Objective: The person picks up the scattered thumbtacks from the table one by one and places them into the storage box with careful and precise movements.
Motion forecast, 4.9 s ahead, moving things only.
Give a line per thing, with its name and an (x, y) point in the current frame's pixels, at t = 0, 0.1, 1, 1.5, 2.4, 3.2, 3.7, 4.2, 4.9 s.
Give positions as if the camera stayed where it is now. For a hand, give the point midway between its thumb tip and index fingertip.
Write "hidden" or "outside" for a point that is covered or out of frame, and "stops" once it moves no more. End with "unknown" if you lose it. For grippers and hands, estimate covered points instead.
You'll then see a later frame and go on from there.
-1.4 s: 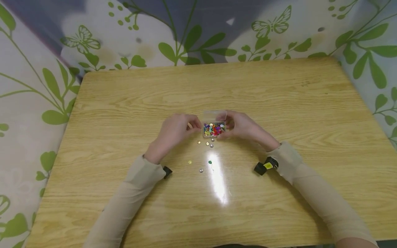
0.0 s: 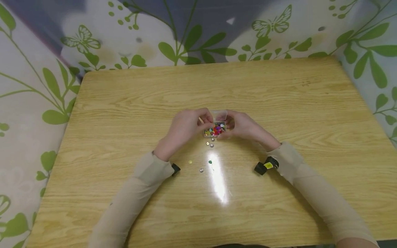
gold thumbtack: (208, 143) (208, 143) (208, 143) (208, 143) (209, 118) hidden hidden hidden hidden
yellow thumbtack: (190, 162) (190, 162) (190, 162) (190, 162) (190, 162) (190, 162) (194, 161) (197, 141) (215, 122)
left hand: (212, 125) (214, 125) (210, 143) (207, 142) (209, 119) (195, 155) (195, 158) (197, 140) (215, 123)

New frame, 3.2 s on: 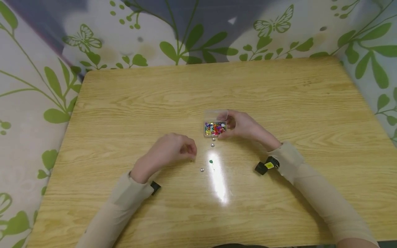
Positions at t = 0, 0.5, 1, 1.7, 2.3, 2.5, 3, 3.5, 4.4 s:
yellow thumbtack: (191, 161) (195, 160) (198, 141) (216, 122) stops
silver thumbtack: (202, 169) (202, 169) (202, 169) (202, 169) (202, 169) (202, 169) (203, 170) (203, 154) hidden
left hand: (195, 155) (196, 158) (198, 140) (216, 122) (211, 130) (209, 148) (205, 169) (204, 153) (210, 121)

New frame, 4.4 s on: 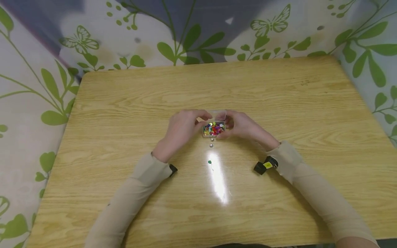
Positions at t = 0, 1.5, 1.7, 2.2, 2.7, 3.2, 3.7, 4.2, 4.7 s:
green thumbtack: (210, 163) (210, 142) (207, 131) (214, 125) hidden hidden hidden hidden hidden
silver thumbtack: (211, 145) (211, 145) (211, 145) (211, 145) (211, 145) (211, 145) (211, 144) (206, 128) hidden
left hand: (208, 121) (209, 143) (207, 133) (212, 126) (212, 136) (211, 145) (210, 143) (204, 129) (211, 120)

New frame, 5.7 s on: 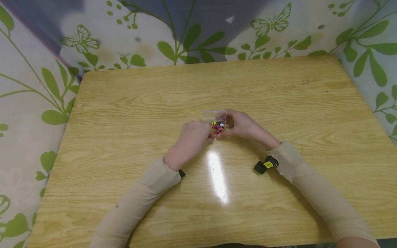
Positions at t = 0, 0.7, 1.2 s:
silver thumbtack: (212, 138) (202, 122) hidden
left hand: (210, 138) (202, 124) (211, 119)

